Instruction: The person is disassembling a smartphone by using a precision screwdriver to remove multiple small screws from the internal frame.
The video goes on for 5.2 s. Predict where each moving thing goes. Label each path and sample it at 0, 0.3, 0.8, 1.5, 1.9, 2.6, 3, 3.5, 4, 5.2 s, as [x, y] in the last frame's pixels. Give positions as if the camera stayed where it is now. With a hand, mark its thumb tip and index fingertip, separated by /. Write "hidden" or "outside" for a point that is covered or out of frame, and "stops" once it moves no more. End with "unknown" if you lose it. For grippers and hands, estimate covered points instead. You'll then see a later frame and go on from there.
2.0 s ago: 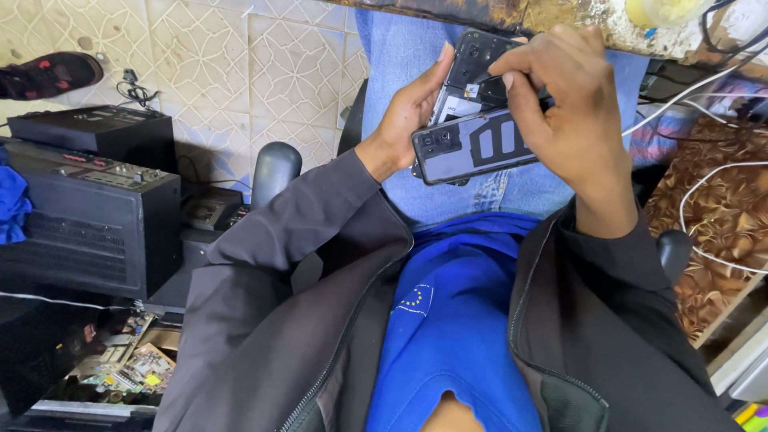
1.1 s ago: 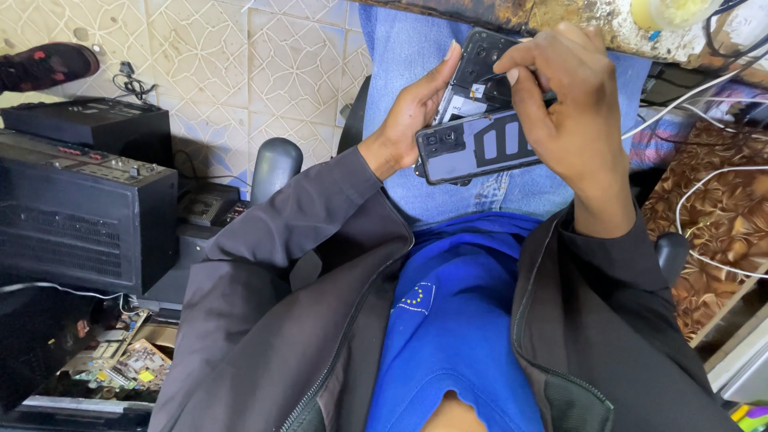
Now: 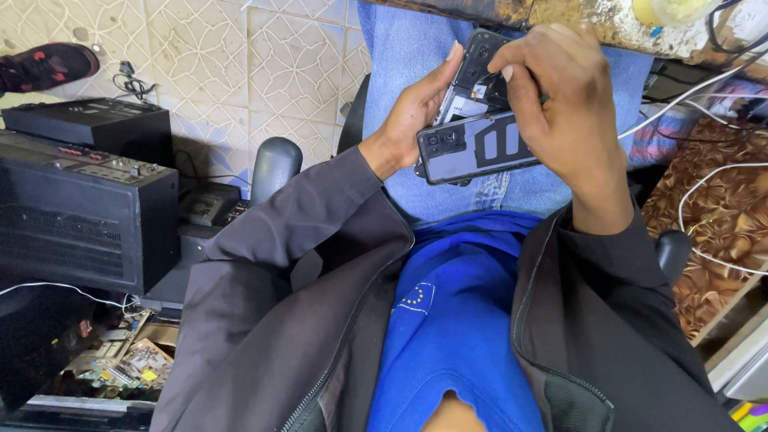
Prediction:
left hand: [456, 51]/[498, 62] [456, 52]/[495, 60] [456, 52]/[496, 60] [455, 51]/[499, 62] [459, 50]/[500, 65] [455, 47]/[499, 66] [439, 38]/[493, 50] [438, 41]/[492, 49] [436, 52]/[457, 40] [443, 45]/[490, 52]

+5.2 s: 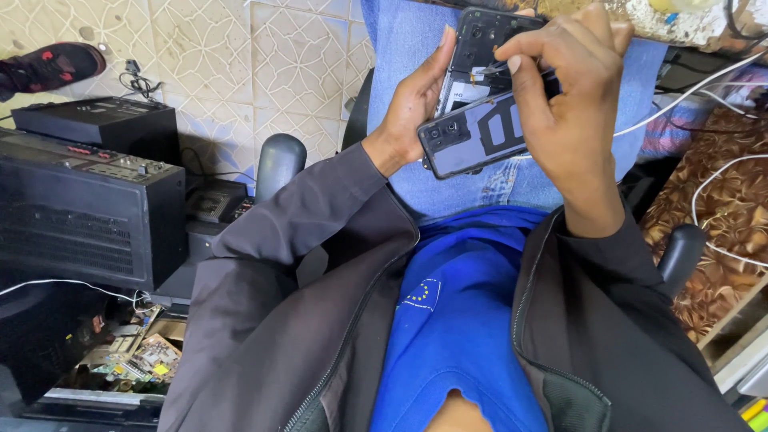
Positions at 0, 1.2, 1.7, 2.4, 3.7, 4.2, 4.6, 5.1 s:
left hand: [447, 35]/[496, 42] [440, 29]/[490, 31] [440, 29]/[486, 28] [435, 36]/[458, 21] [437, 44]/[453, 21] [440, 38]/[471, 23] stops
right hand: [516, 48]/[504, 65] [528, 50]/[504, 60] [522, 48]/[500, 56] [507, 46]/[502, 56] [515, 56]/[503, 67] [507, 51]/[506, 71] [503, 56]/[504, 68] [510, 50]/[504, 68]

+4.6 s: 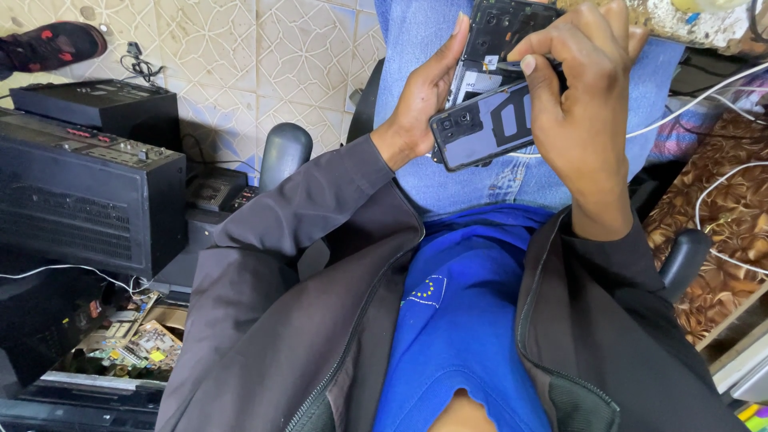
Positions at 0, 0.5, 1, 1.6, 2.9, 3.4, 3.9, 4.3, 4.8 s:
opened black smartphone: [491, 71] [491, 71] [491, 69] [491, 70] [501, 73] [498, 78] [499, 78] [500, 85] [508, 101]
grey phone back cover: [512, 118] [512, 116] [512, 116] [513, 118] [529, 116] [527, 121] [526, 129] [527, 123] [523, 140]
thin metal precision screwdriver: [518, 62] [518, 61] [519, 59] [516, 59] [602, 18] hidden hidden hidden hidden
left hand: [457, 31]/[491, 20] [457, 28]/[494, 19] [459, 24]/[506, 24] [458, 30]/[484, 16] [470, 21]/[549, 35] [471, 23]/[553, 37] [474, 21]/[561, 56] [474, 32]/[527, 47] [499, 59]/[548, 71]
right hand: [524, 52]/[523, 65] [531, 46]/[523, 65] [530, 49]/[519, 60] [532, 45]/[513, 57] outside unknown

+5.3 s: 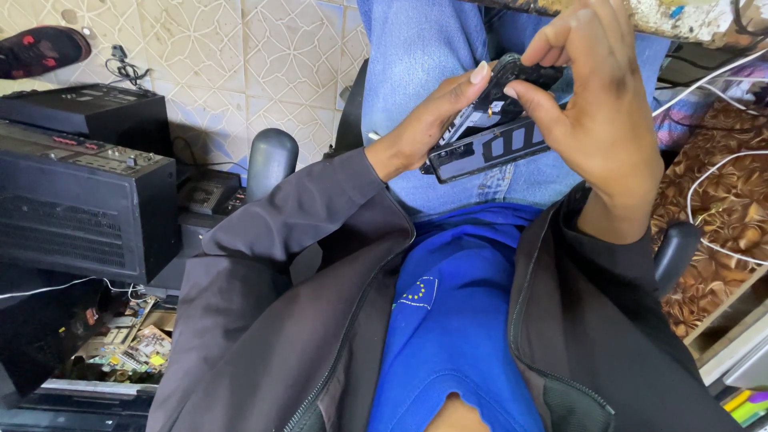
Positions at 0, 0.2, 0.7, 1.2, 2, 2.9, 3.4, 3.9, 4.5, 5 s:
opened black smartphone: [490, 108] [493, 110] [491, 109] [490, 108] [483, 96] [473, 91] stops
grey phone back cover: [506, 143] [509, 145] [510, 147] [510, 147] [504, 138] [498, 136] [492, 138] stops
left hand: [487, 68]/[526, 89] [490, 71]/[527, 94] [484, 65]/[518, 101] [483, 63]/[525, 92] [467, 45]/[517, 63] [457, 40]/[506, 40] [454, 41]/[511, 57] [458, 49]/[483, 41] [462, 55]/[497, 51] [459, 45]/[515, 58]
right hand: [504, 74]/[542, 60] [515, 81]/[542, 65] [515, 78]/[529, 60] [517, 72]/[525, 67] [517, 56]/[514, 59] [491, 80]/[476, 86] [492, 82]/[470, 86] [500, 78]/[479, 92] [500, 79]/[477, 95] [507, 79]/[474, 93]

